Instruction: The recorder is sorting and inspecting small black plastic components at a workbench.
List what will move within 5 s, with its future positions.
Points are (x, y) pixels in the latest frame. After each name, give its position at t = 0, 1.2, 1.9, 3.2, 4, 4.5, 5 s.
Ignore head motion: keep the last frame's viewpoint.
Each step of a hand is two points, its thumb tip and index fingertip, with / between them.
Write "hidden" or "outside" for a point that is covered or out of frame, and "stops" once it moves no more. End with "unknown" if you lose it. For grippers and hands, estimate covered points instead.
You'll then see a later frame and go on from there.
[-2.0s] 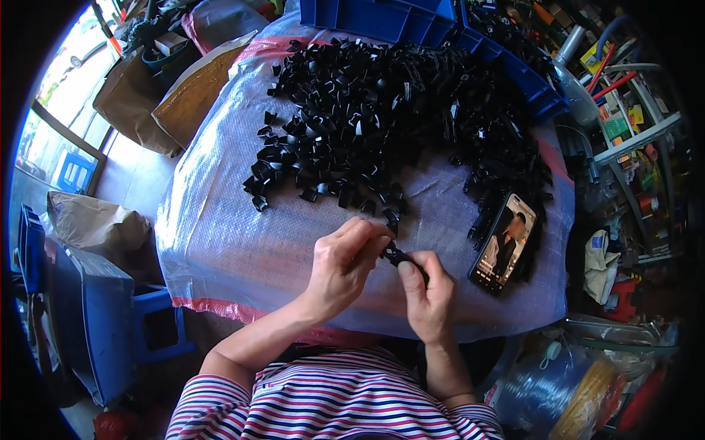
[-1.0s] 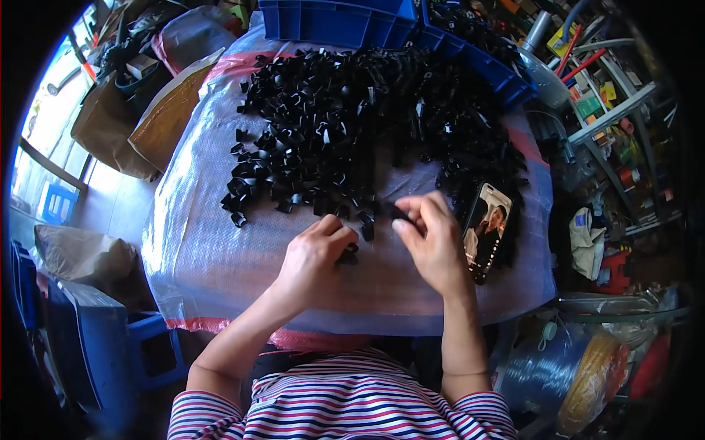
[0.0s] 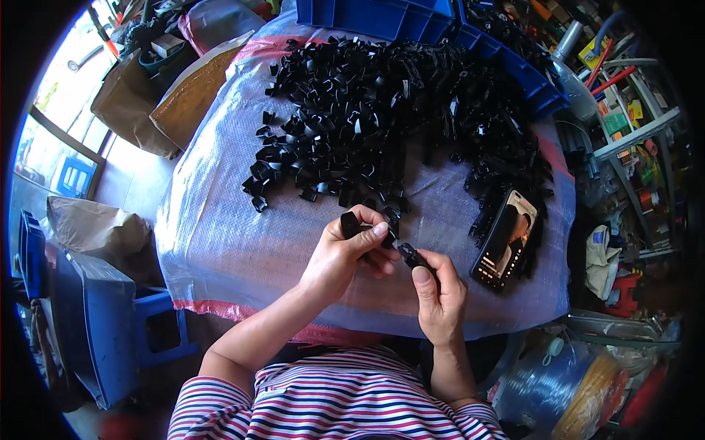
black plastic clips: (350, 225) (354, 254) (358, 215) (347, 223) (353, 233) (319, 206) (401, 252)
long black plastic piece: hidden hidden (408, 177) (408, 253) (406, 253) hidden hidden
left hand: (382, 225)/(387, 226) (388, 240)/(388, 236) (366, 212)/(372, 200) (383, 222)/(386, 227) (391, 233)/(389, 232) (313, 192)/(331, 172) (385, 249)/(397, 238)
right hand: (417, 267)/(415, 253) (405, 261)/(403, 262) (410, 183)/(419, 161) (382, 255)/(402, 223) (412, 259)/(413, 254) (423, 150)/(441, 149) (434, 228)/(440, 217)

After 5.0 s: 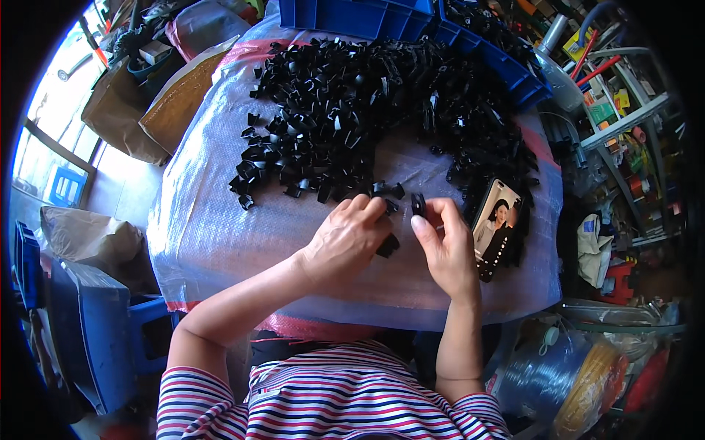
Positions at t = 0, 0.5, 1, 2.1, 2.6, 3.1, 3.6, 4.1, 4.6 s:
black plastic clips: (387, 244) (346, 202) (361, 222) (358, 251) (341, 221) (344, 227) (346, 222) (337, 218) (338, 214)
long black plastic piece: (419, 206) (416, 233) (400, 242) (406, 243) (407, 249) (413, 245) (410, 256) (414, 236) (391, 243)
left hand: (371, 243)/(382, 232) (360, 211)/(359, 205) (342, 228)/(356, 206) (367, 249)/(374, 232) (373, 234)/(374, 224) (374, 235)/(375, 230) (375, 225)/(378, 226) (371, 223)/(368, 220) (376, 222)/(369, 218)
right hand: (417, 219)/(422, 209) (398, 242)/(407, 215) (386, 239)/(392, 231) (379, 248)/(388, 229) (375, 250)/(387, 231) (385, 240)/(395, 225) (386, 243)/(392, 233) (398, 245)/(405, 228) (401, 254)/(398, 252)

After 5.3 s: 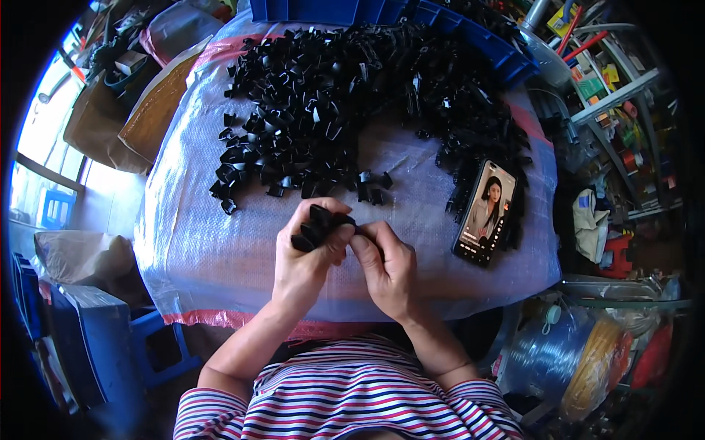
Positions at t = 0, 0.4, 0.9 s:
black plastic clips: (316, 227) (351, 226) (512, 56)
left hand: (343, 223)/(340, 215) (334, 207)/(365, 198) (384, 225)/(394, 186)
right hand: (354, 240)/(355, 235) (340, 250)/(368, 192) (513, 56)/(505, 63)

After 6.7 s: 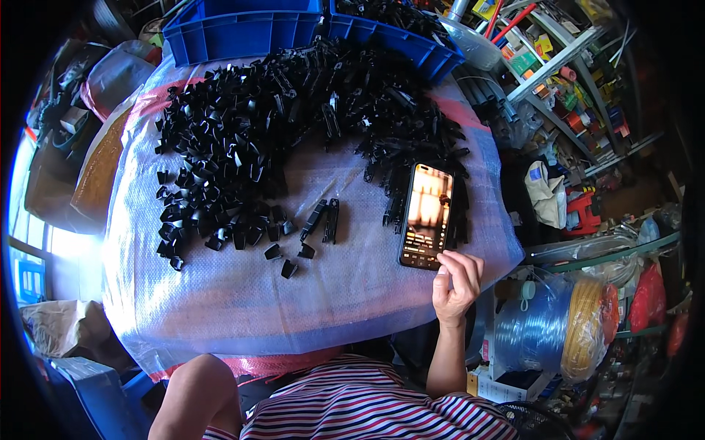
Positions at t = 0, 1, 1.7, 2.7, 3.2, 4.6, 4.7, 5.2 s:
right hand: (445, 266)/(442, 256) (368, 262)/(367, 243) (454, 267)/(453, 259) outside outside (440, 246)/(445, 229) (434, 245)/(437, 228) (342, 231)/(337, 212)

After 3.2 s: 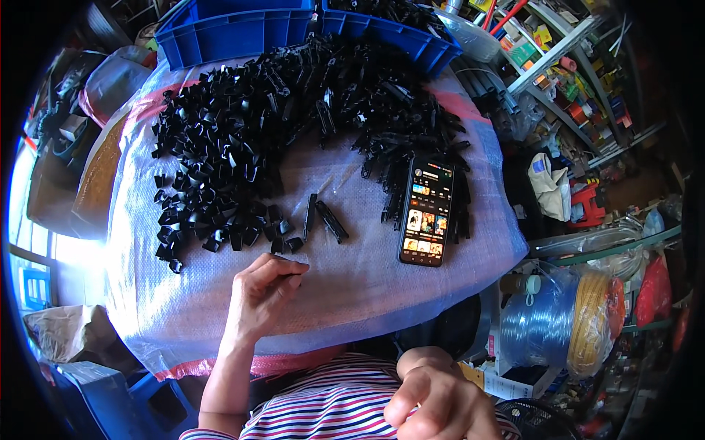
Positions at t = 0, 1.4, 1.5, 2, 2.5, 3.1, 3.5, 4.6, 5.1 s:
long black plastic piece: (332, 221) (332, 221) (332, 221) (319, 227) (281, 289) (227, 290) (237, 262) (230, 270) (248, 293)
long black plastic piece: (310, 216) (310, 216) (310, 216) (310, 216) (310, 216) (310, 216) (315, 213) (331, 266) (321, 271)
small black plastic cap: hidden (282, 271) (274, 268) (280, 257) (294, 266) hidden hidden hidden hidden
left hand: (294, 281)/(302, 269) (280, 266)/(279, 256) (270, 263)/(273, 252) (266, 242)/(277, 247) (283, 252)/(295, 258) (270, 281)/(275, 264) (265, 246)/(261, 238) (281, 249)/(292, 254) (291, 261)/(290, 261)
right hand: outside (441, 242)/(445, 225) (435, 242)/(437, 224) (340, 229)/(334, 210) (330, 280)/(327, 272) (288, 276)/(291, 275) (313, 211)/(305, 184) (332, 278)/(327, 266) (311, 281)/(316, 276)

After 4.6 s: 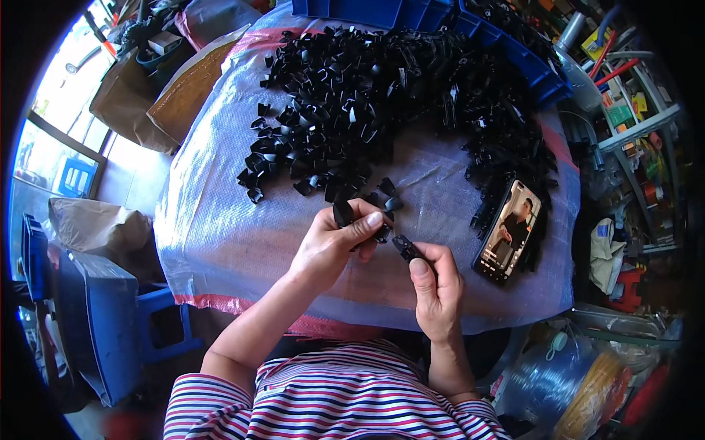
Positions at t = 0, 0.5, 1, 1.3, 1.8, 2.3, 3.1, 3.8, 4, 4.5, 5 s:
long black plastic piece: (343, 213) (353, 243) (290, 188) (301, 201) (350, 228) (335, 229) (339, 212) (344, 207) (347, 211) (350, 229) (294, 200)
long black plastic piece: hidden hidden (380, 133) (422, 168) (408, 247) (405, 235) (384, 249) (413, 242) (404, 240) hidden hidden
left hand: (377, 215)/(383, 224) (382, 230)/(379, 230) (317, 196)/(315, 179) (337, 198)/(338, 184) (339, 227)/(357, 203) (359, 232)/(364, 216) (373, 223)/(380, 214) (382, 213)/(385, 210) (385, 219)/(386, 214) (379, 226)/(385, 218) (338, 212)/(335, 205)
right hand: (417, 259)/(413, 247) (394, 256)/(397, 253) (380, 141)/(390, 129) (416, 184)/(425, 151) (405, 253)/(413, 240) (377, 250)/(389, 212) (375, 253)/(382, 230) (419, 252)/(417, 241) (417, 254)/(413, 245) (389, 239)/(390, 241) (434, 203)/(435, 178)

